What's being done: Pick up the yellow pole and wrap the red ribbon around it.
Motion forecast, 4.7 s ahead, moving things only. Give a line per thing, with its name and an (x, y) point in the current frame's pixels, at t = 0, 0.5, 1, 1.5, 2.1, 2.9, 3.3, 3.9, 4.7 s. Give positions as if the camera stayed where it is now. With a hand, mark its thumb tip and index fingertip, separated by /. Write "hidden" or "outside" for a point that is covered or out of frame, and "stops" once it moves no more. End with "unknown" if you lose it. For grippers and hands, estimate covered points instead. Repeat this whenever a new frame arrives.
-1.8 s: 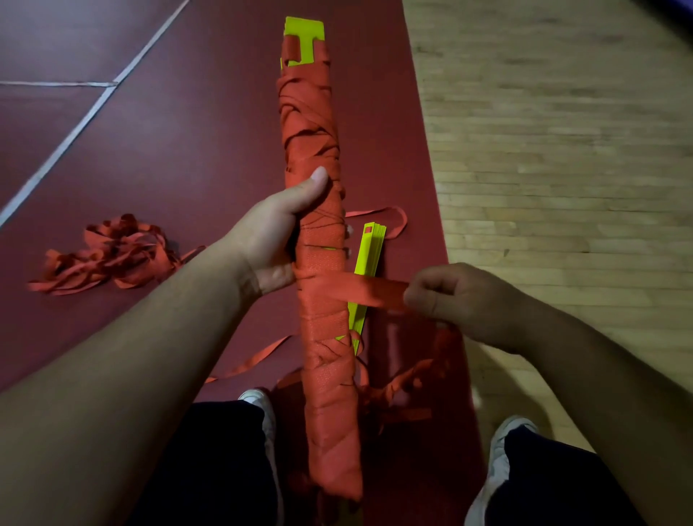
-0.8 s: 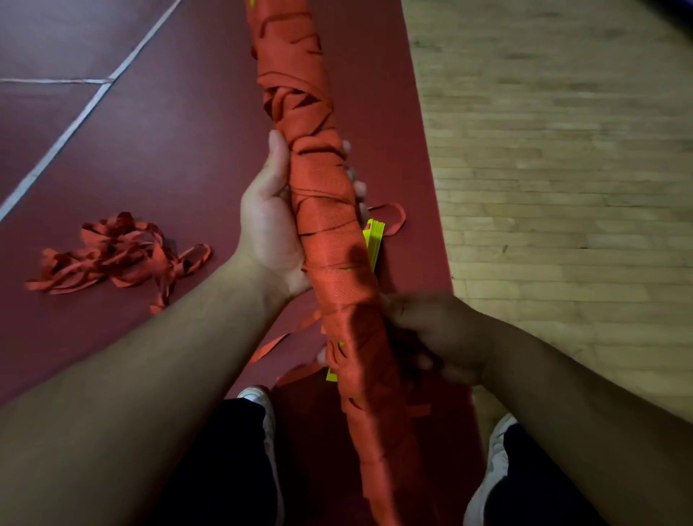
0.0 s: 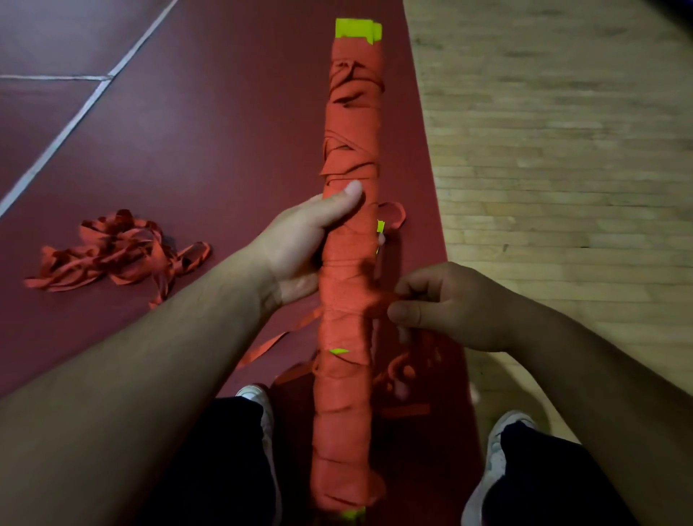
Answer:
yellow slat pole wrapped in red ribbon: (349, 271) (351, 279) (343, 287) (336, 279) (340, 277) (340, 266) (348, 287) (344, 283) (349, 271)
left hand: (366, 189)/(379, 211) (347, 167)/(360, 213) (372, 233)/(346, 223) (352, 179)/(373, 224) (327, 174)/(356, 208) (299, 148)/(360, 197) (378, 225)/(374, 244) (338, 178)/(368, 234) (371, 200)/(368, 227)
right hand: (385, 311)/(399, 321) (368, 296)/(355, 309) (386, 333)/(398, 331) (393, 330)/(383, 299) (378, 310)/(380, 328) (372, 300)/(339, 335) (345, 313)/(370, 343) (359, 340)/(354, 347) (350, 334)/(364, 329)

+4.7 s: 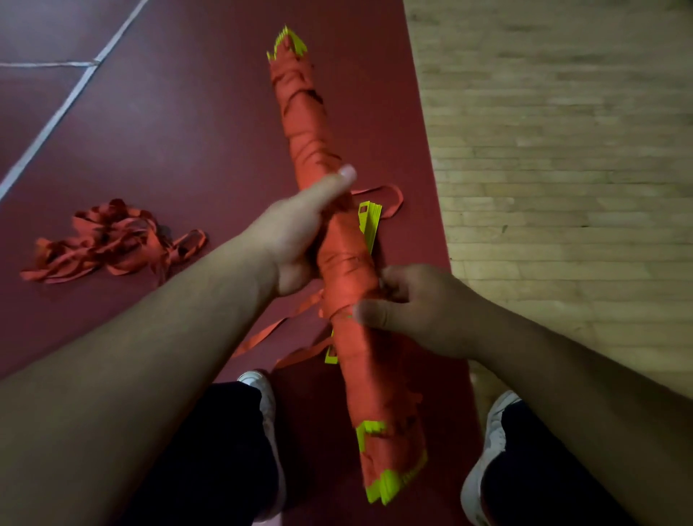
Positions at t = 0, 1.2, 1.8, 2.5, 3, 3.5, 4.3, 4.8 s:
yellow slat pole wrapped in red ribbon: (341, 249) (333, 235) (327, 236) (337, 245) (316, 207) (312, 236) (326, 222) (318, 226)
left hand: (362, 174)/(361, 205) (316, 158)/(344, 196) (323, 165)/(346, 197) (339, 148)/(355, 193) (303, 133)/(327, 164) (321, 176)/(322, 191) (330, 149)/(338, 187) (334, 200)/(335, 206)
right hand: (342, 311)/(358, 308) (384, 278)/(359, 316) (398, 278)/(367, 271) (349, 294)/(359, 312) (352, 291)/(355, 306) (364, 308)/(346, 284) (363, 305)/(331, 342) (371, 280)/(367, 298)

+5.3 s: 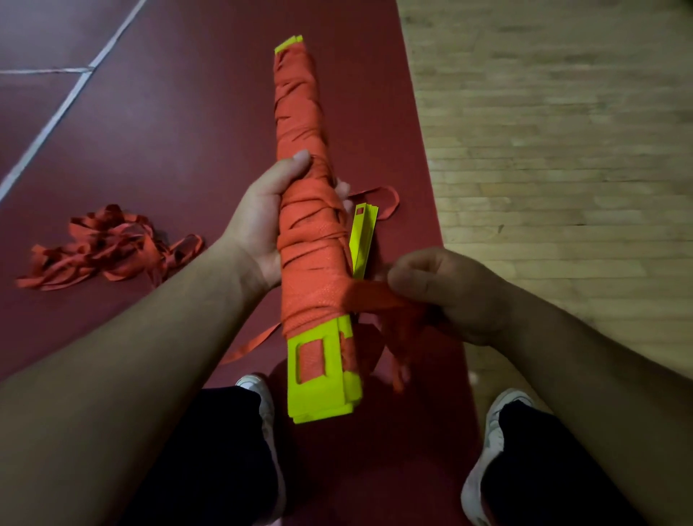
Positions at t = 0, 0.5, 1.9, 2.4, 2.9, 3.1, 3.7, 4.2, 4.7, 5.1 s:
yellow slat pole wrapped in red ribbon: (310, 212) (298, 200) (283, 159) (332, 244) (386, 292) (379, 289) (395, 276) (393, 265) (417, 263) (378, 255)
left hand: (314, 156)/(338, 181) (250, 134)/(326, 153) (337, 195)/(339, 188) unknown
right hand: (377, 290)/(389, 313) (362, 270)/(358, 315) (427, 201)/(391, 241) (430, 200)/(408, 231) (468, 171)/(464, 214) (453, 177)/(449, 233) (414, 218)/(426, 231) (411, 214)/(427, 232) (424, 203)/(421, 207) (433, 199)/(447, 239)

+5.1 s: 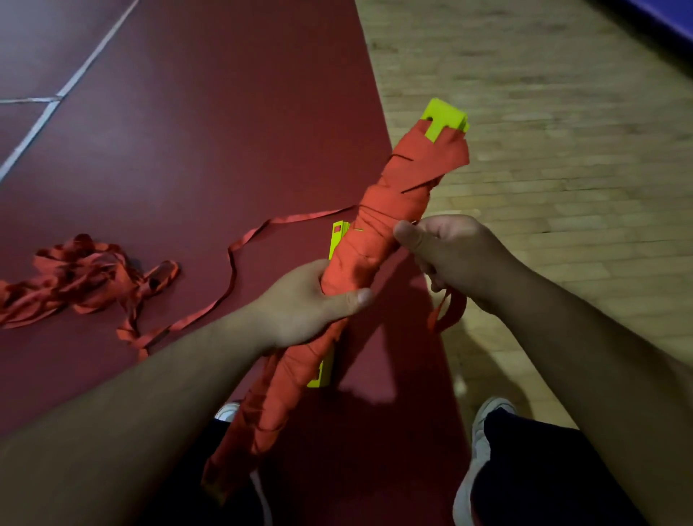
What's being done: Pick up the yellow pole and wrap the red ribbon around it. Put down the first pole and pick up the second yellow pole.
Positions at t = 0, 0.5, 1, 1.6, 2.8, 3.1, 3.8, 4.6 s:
yellow slat pole wrapped in red ribbon: (346, 277) (373, 274) (365, 282) (357, 270) (367, 285) (373, 294) (374, 299) (390, 352)
left hand: (378, 296)/(352, 294) (423, 319)/(439, 297) (380, 291)/(371, 265) (381, 297)/(375, 289) (379, 308)/(353, 291) (395, 327)/(374, 294) (387, 335)/(372, 298) (407, 366)/(384, 358)
right hand: (394, 221)/(413, 257) (413, 218)/(406, 224) (368, 232)/(393, 267) (351, 276)/(376, 249) (372, 229)/(388, 268) (387, 223)/(398, 252) (410, 221)/(411, 229) (419, 276)/(417, 284)

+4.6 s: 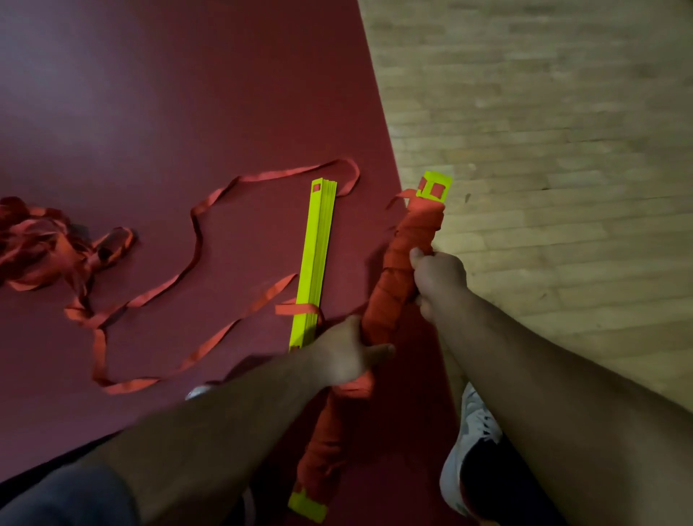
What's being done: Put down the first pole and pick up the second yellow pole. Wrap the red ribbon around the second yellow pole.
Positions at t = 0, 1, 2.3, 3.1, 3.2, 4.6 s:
yellow slat pole wrapped in red ribbon: (377, 331) (394, 339) (397, 352) stops
bare yellow slat pole: (314, 266) (314, 266) (316, 258) (312, 262) (310, 256) (457, 162)
left hand: (396, 350)/(370, 340) (335, 332)/(335, 334) (317, 354)/(289, 340) (319, 325)/(319, 327) (314, 314)/(316, 320) (293, 200)/(302, 209)
right hand: (411, 245)/(408, 253) (401, 281)/(401, 283) (378, 300)/(379, 297) (367, 277)/(365, 295) (374, 261)/(374, 282) (425, 142)/(442, 148)

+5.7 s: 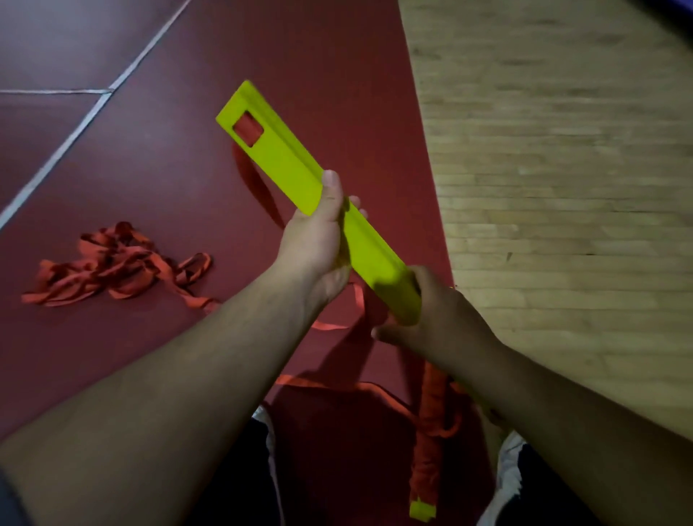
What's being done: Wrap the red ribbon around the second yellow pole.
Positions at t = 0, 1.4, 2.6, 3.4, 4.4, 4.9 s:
bare yellow slat pole: (363, 244) (459, 274) (472, 254) hidden hidden hidden
long loose red ribbon: (117, 267) (297, 256) (296, 262) (400, 230) hidden hidden
left hand: (337, 175)/(349, 192) (275, 173)/(251, 156) (294, 164)/(299, 173) outside/(494, 57) unknown
right hand: (372, 330)/(396, 281) (478, 335)/(499, 323) (476, 312)/(485, 300) unknown

